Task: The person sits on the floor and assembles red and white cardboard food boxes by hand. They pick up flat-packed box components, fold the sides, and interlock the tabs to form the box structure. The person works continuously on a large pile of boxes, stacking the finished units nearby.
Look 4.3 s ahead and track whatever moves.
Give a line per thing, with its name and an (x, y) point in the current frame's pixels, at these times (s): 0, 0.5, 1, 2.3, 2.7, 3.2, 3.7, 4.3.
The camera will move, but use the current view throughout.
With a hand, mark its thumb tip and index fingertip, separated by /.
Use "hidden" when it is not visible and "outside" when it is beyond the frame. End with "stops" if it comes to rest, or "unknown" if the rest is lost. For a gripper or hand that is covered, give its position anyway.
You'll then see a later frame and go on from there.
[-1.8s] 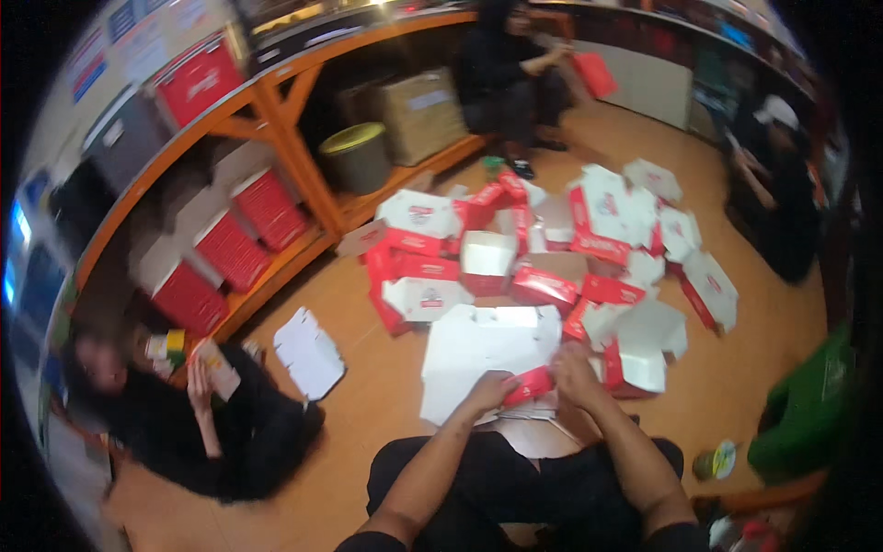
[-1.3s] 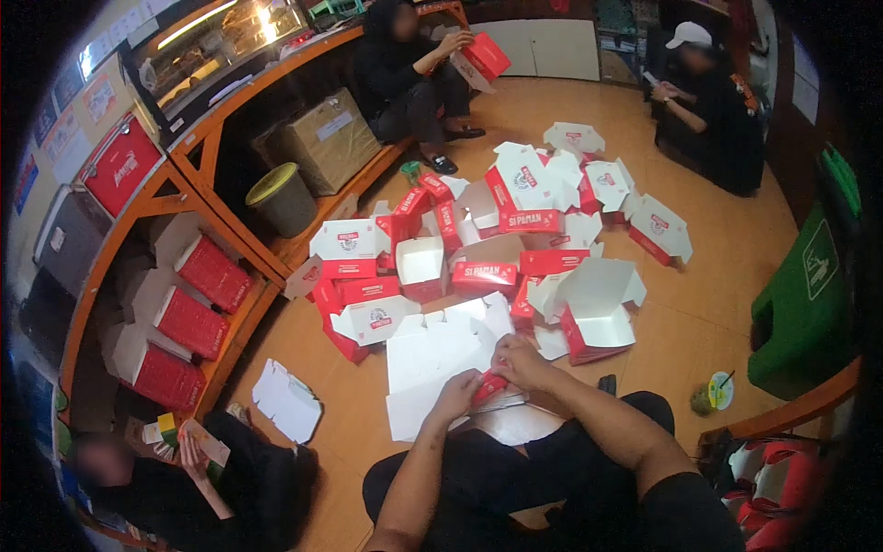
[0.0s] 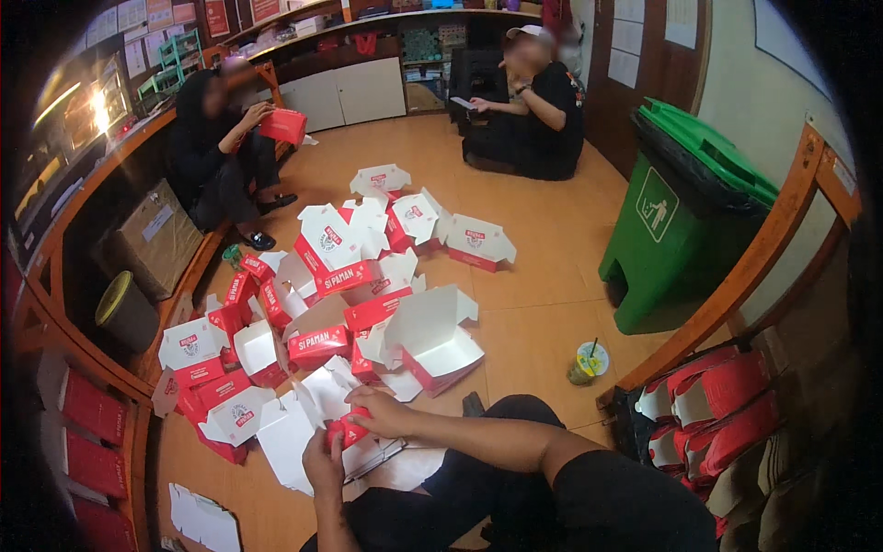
red and white cardboard food box: (338, 414) (332, 415) (309, 397) (338, 421) (336, 422) (344, 435) (334, 422) (334, 432)
left hand: (336, 433)/(327, 424) (329, 432)/(328, 430) (260, 438)/(275, 428) (331, 433)/(323, 427) (338, 439)/(342, 453) (337, 440)/(343, 456) (336, 436)/(338, 434) (295, 435)/(308, 432)
right hand: (350, 420)/(349, 407) (349, 418)/(344, 398) (353, 379)/(358, 344) (355, 413)/(364, 413) (352, 402)/(346, 390) (352, 414)/(351, 405) (348, 414)/(351, 413) (356, 379)/(348, 388)

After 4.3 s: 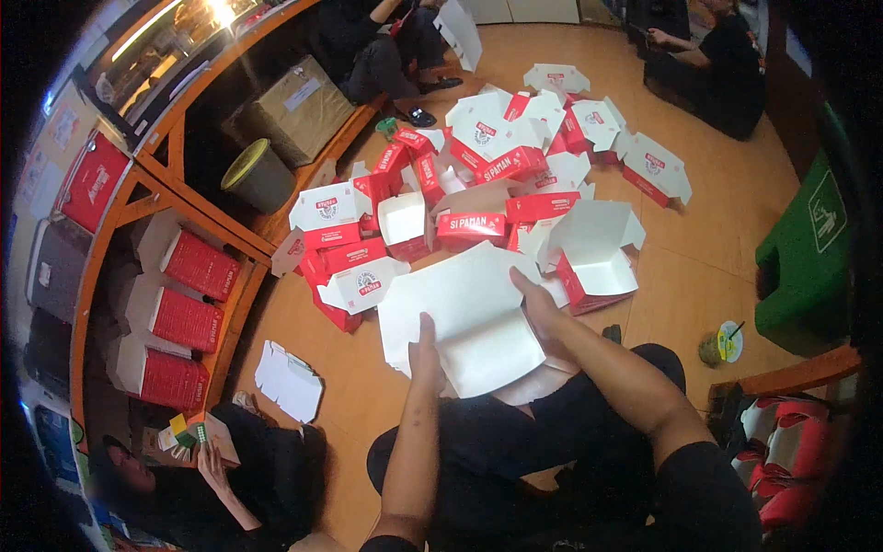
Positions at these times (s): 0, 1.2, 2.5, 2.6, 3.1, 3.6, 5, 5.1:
red and white cardboard food box: (466, 324) (390, 152) stops
left hand: (421, 317)/(435, 317) (402, 319)/(422, 312) (504, 352)/(496, 343) (505, 347)/(497, 341) (509, 349)/(501, 340) (462, 330)/(457, 326) stops
right hand: (508, 273)/(494, 281) (498, 366)/(480, 344) (510, 310)/(518, 301) (508, 310)/(519, 303) (506, 322)/(516, 308) (493, 294)/(490, 289) (482, 309)/(490, 300) (490, 298)/(497, 292)

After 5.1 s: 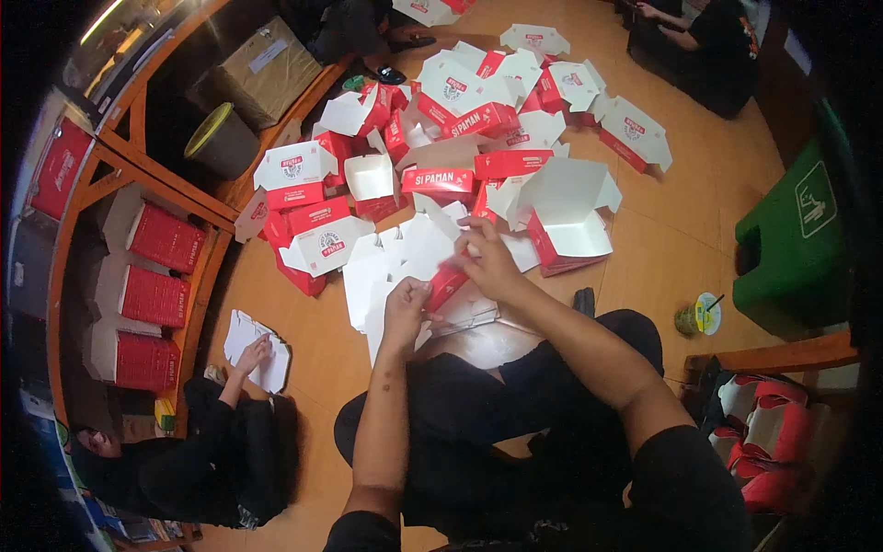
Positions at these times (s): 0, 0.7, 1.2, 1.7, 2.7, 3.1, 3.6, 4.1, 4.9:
red and white cardboard food box: (418, 273) (389, 290) (390, 288) (387, 297) (410, 272) (416, 277) (413, 277) (417, 269) (405, 250)
left hand: (425, 284)/(427, 290) (435, 284)/(440, 295) (426, 288)/(438, 294) (420, 291)/(430, 296) (445, 303)/(440, 294) (431, 288)/(438, 290) (423, 284)/(426, 278) (395, 274)/(371, 261) (386, 272)/(398, 274)
right hand: (455, 256)/(464, 250) (443, 281)/(439, 271) (433, 302)/(436, 293) (441, 296)/(438, 287) (462, 250)/(464, 246) (451, 273)/(454, 265) (448, 281)/(453, 269) (449, 263)/(457, 253) (460, 245)/(473, 205)

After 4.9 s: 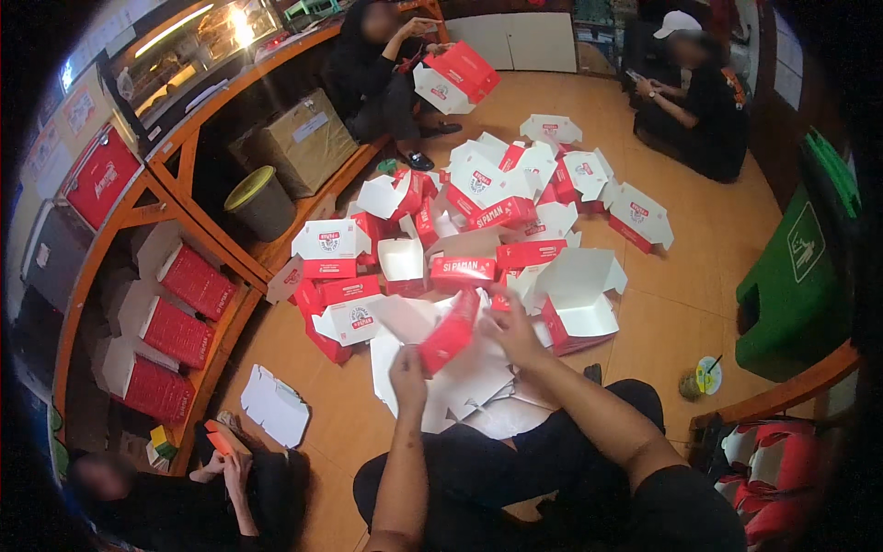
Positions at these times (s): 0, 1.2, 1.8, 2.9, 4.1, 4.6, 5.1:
red and white cardboard food box: (435, 328) (470, 320) (461, 335) (463, 330) (455, 351) (446, 336) (349, 225)
left hand: (416, 347)/(426, 350) (436, 349)/(440, 348) (459, 357)/(453, 352) (448, 355)/(444, 369) (418, 349)/(420, 342) (387, 344)/(407, 332) (406, 344)/(409, 336)
right hand: (483, 326)/(496, 291) (491, 324)/(497, 330) (477, 346)/(484, 346) (484, 324)/(487, 307) (497, 319)/(494, 316) (493, 340)/(497, 326) (496, 343)/(503, 318)

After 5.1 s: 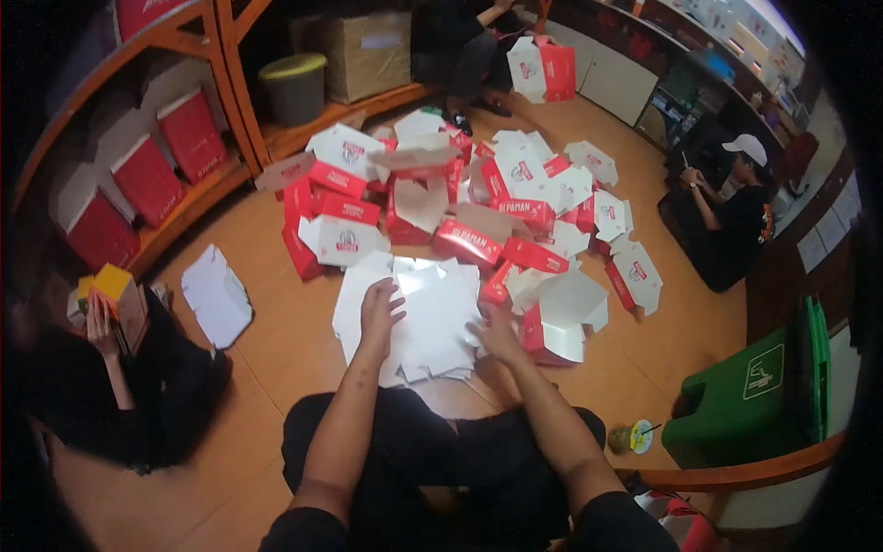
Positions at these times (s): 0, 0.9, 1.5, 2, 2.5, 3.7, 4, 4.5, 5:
red and white cardboard food box: (425, 315) (426, 314) (430, 324) (432, 281) (448, 304) (461, 277) (448, 285) (465, 309) (450, 313)
left hand: (388, 289)/(391, 282) (441, 318)/(439, 325) (448, 328)/(452, 332) (426, 299)/(414, 272) (441, 309)/(431, 294) (395, 288)/(412, 290) (411, 307)/(399, 267) (440, 324)/(441, 324) (456, 330)/(448, 312)
right hand: (469, 324)/(482, 303) (490, 307)/(487, 300) (460, 332)/(467, 318) (483, 308)/(481, 308) (480, 316)/(485, 319) (513, 296)/(532, 269) (493, 315)/(492, 313) (485, 319)/(490, 330) (475, 327)/(482, 332)

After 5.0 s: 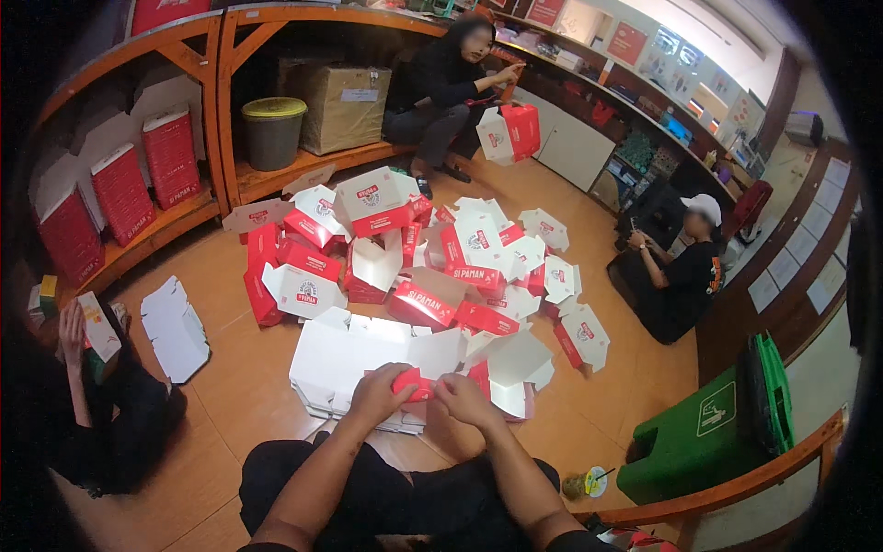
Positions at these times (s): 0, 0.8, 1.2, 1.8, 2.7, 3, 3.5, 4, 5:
red and white cardboard food box: (411, 370) (395, 370) (390, 379) (375, 369) (346, 367) (349, 358) (385, 268) (375, 261) (375, 261)
left hand: (416, 386)/(409, 369) (393, 382)/(377, 392) (387, 388)/(375, 393) (384, 392)/(381, 388) (320, 378)/(315, 368) (318, 369)/(317, 362) (302, 402)/(311, 397) (383, 411)/(374, 392) (390, 421)/(376, 408)
right hand: (433, 384)/(440, 390) (423, 375)/(425, 357) (411, 376)/(416, 370) (395, 382)/(398, 374) (406, 371)/(394, 371) (403, 369)/(393, 361) (458, 329)/(435, 320) (402, 410)/(422, 392) (410, 397)/(418, 392)

